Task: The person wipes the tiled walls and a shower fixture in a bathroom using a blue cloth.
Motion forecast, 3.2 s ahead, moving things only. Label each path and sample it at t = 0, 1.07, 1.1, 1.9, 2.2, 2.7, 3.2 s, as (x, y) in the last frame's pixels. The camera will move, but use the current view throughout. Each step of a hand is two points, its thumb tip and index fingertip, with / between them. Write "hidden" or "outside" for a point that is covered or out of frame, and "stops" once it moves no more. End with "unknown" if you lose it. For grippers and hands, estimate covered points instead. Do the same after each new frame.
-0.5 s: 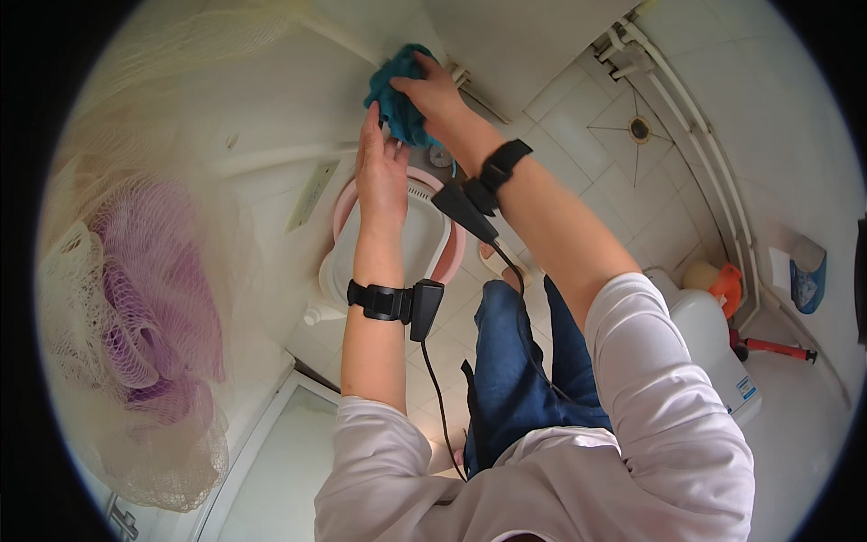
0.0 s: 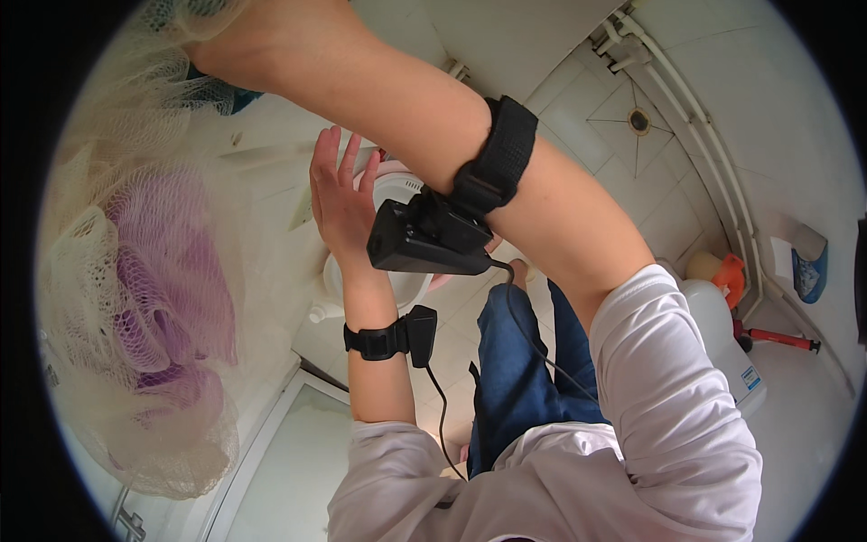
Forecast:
blue cloth: (219, 92) (290, 138) (298, 135) (350, 162) (438, 152) (525, 25) (526, 68)
left hand: (315, 160)/(328, 134) (334, 218)/(337, 199) (331, 217)/(333, 198) (346, 181)/(345, 166) (434, 166)/(405, 146) (575, 46)/(535, 2) (509, 52)/(484, 38)

